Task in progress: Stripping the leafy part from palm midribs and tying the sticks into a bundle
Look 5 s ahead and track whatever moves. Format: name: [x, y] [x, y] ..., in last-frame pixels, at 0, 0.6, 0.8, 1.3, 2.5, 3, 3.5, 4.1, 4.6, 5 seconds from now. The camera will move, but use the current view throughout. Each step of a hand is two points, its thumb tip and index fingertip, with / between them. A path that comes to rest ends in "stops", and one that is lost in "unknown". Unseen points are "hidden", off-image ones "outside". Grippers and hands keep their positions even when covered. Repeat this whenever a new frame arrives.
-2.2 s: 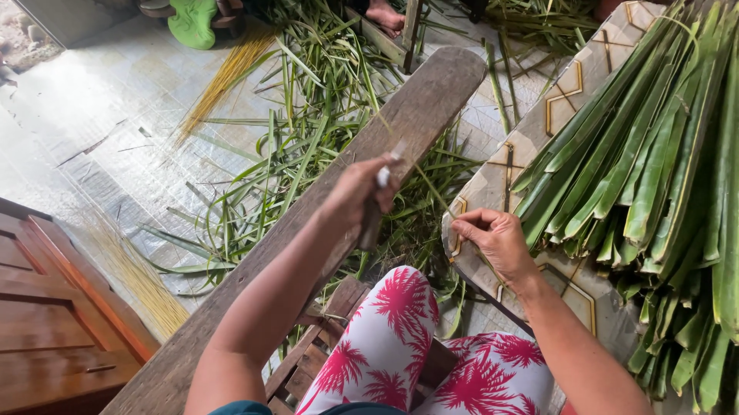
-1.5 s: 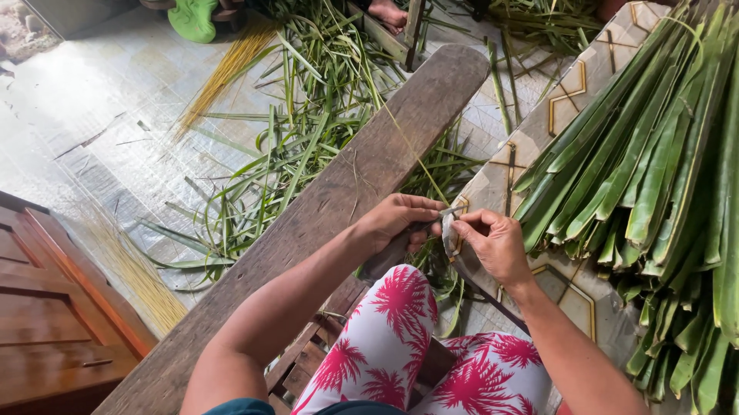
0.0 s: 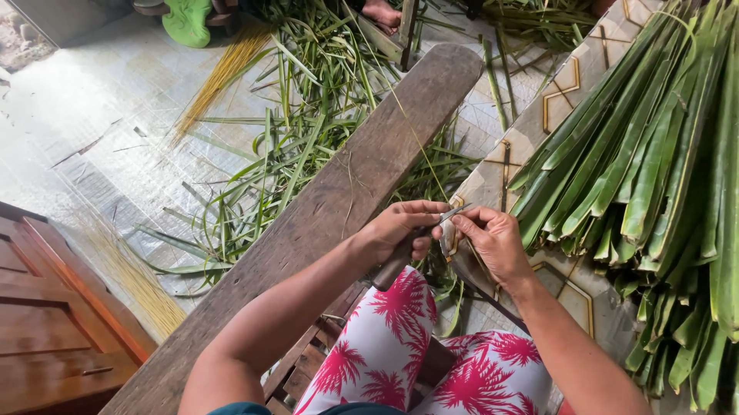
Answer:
small knife with dark wooden handle: [416, 240] [405, 226] [403, 225] [349, 183] [364, 198] [336, 189] [400, 239] [349, 184] [407, 247] [398, 243]
thin yellowish palm midrib: [417, 144] [407, 140] [406, 139] [385, 156] [394, 166] [394, 157] [390, 150] [404, 174] [405, 168] [400, 158]
left hand: [440, 218]/[447, 208] [428, 198]/[435, 190] [425, 195]/[433, 187] [361, 149]/[364, 138] [377, 167]/[383, 156] [347, 138]/[357, 149] [424, 218]/[431, 211] [356, 151]/[362, 141] [435, 226]/[440, 220] [428, 217]/[432, 215]
right hand: [446, 217]/[448, 221] [442, 221]/[443, 224] [440, 221]/[443, 223] [437, 229]/[438, 230] [440, 228]/[442, 226] [439, 225]/[438, 227] [439, 225]/[438, 226] [454, 253]/[449, 252] [446, 234]/[439, 236] [448, 244]/[443, 244]

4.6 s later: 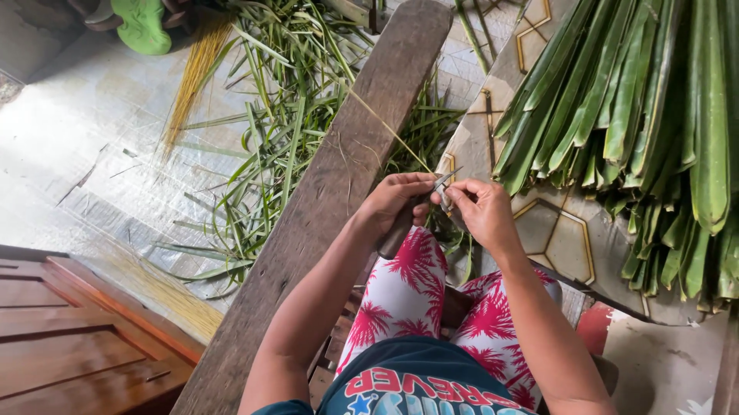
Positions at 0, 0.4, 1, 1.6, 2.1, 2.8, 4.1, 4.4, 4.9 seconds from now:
small knife with dark wooden handle: [412, 210] [402, 208] [338, 166] [410, 207] [372, 189] [408, 204] [394, 203] [386, 201] [361, 180]
thin yellowish palm midrib: [395, 135] [388, 126] [388, 160] [395, 129] [386, 140] [388, 129] [377, 114] [379, 120] [380, 147]
left hand: [434, 185]/[438, 178] [426, 177]/[429, 174] [338, 131]/[343, 122] [428, 183]/[437, 173] [383, 157]/[391, 147] [425, 178]/[433, 169] [413, 173]/[421, 167] [406, 169]/[414, 164] [369, 146]/[374, 140]
right hand: [446, 190]/[440, 193] [450, 199]/[445, 200] [464, 223]/[460, 227] [449, 185]/[447, 199] [452, 208]/[449, 215] [451, 199]/[449, 191] [435, 188]/[429, 195] [439, 199]/[435, 206] [444, 221]/[440, 227]

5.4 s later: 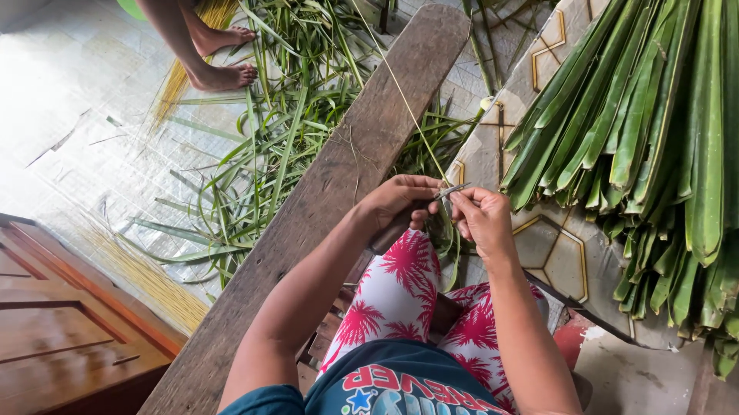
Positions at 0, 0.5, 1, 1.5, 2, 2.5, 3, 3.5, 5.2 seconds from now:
small knife with dark wooden handle: [413, 212] [379, 177] [410, 201] [418, 215] [405, 204] [372, 174] [402, 206] [395, 194] [375, 154]
thin yellowish palm midrib: [410, 114] [399, 133] [404, 118] [409, 119] [401, 118] [385, 132] [411, 125] [411, 141] hidden
left hand: [437, 192]/[447, 185] [391, 146]/[398, 138] [429, 182]/[438, 174] [441, 193]/[449, 187] [430, 181]/[436, 177] [381, 141]/[386, 136] [426, 183]/[433, 177] [413, 166]/[420, 160] [378, 123]/[383, 123]
right hand: [453, 192]/[450, 202] [451, 210]/[448, 216] [461, 192]/[450, 204] [458, 192]/[454, 199] [450, 199]/[445, 203] [451, 217]/[446, 223] [452, 190]/[442, 192] [456, 213]/[446, 215] unknown

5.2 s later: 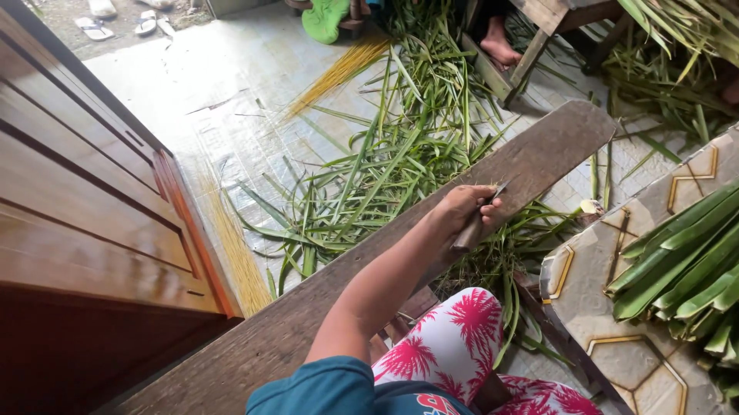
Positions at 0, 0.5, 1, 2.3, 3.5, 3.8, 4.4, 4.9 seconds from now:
small knife with dark wooden handle: [480, 217] [495, 233] [485, 283] [526, 241] [518, 234] [532, 252] [541, 244] [524, 227]
thin yellowish palm midrib: hidden hidden hidden [616, 296] [582, 313] [586, 312] [589, 319] [587, 329]
left hand: [495, 191]/[500, 193] [514, 200]/[516, 213] [504, 274]/[520, 245] [557, 221]/[554, 227] [547, 215]/[548, 217] [563, 239]/[566, 237] [567, 237]/[572, 236] [552, 218]/[556, 215]

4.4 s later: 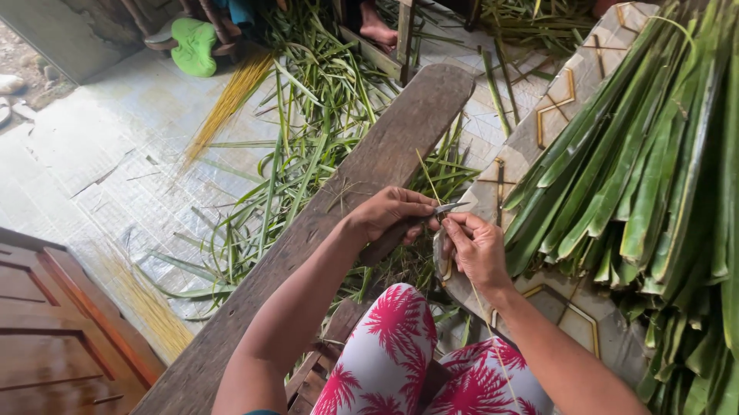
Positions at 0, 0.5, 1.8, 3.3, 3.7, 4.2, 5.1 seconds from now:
small knife with dark wooden handle: [411, 226] [391, 214] [367, 205] [397, 222] [360, 199] [400, 231] [391, 221]
left hand: [431, 211]/[438, 208] [413, 196]/[416, 191] [384, 171]/[386, 161] [420, 201]/[429, 198] [381, 167]/[389, 162] [424, 212]/[433, 206] [415, 196]/[425, 190]
right hand: [444, 221]/[440, 219] [440, 227]/[436, 222] [440, 230]/[433, 228] [440, 227]/[438, 222] [433, 232]/[431, 228] [442, 226]/[441, 220] [449, 219]/[442, 217]

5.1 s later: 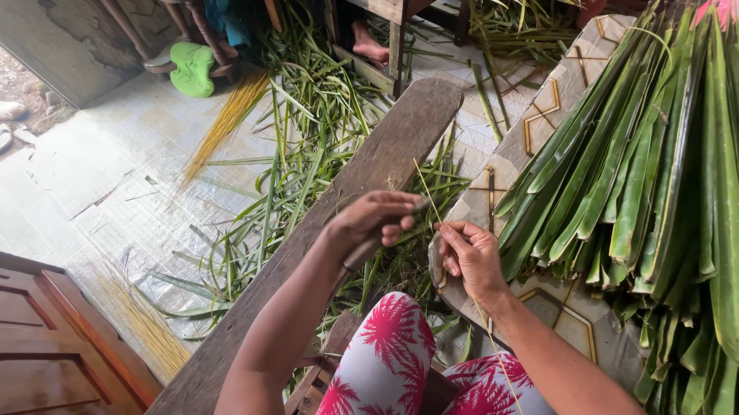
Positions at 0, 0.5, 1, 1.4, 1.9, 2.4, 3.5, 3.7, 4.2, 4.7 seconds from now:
small knife with dark wooden handle: [386, 232] [372, 219] [387, 228] [373, 213] [379, 217] [125, 201] hidden hidden [151, 271] [410, 263]
thin yellowish palm midrib: [478, 302] [474, 300] [478, 296] [482, 295] [487, 301] hidden [96, 360] hidden hidden hidden
left hand: [408, 206]/[418, 200] [388, 186]/[396, 178] [405, 209]/[420, 190] [397, 195]/[403, 182] [422, 207]/[419, 196] [138, 187]/[134, 196] [88, 385]/[66, 398] [96, 381]/[78, 391] [163, 238]/[165, 246] [431, 245]/[436, 253]
right hand: [443, 227]/[436, 226] [434, 235]/[429, 235] [434, 235]/[431, 236] [446, 223]/[439, 224] [437, 227]/[435, 227] [437, 234]/[433, 236] [448, 240]/[445, 241] [451, 243]/[445, 243] [422, 260]/[417, 261] [661, 356]/[664, 341]

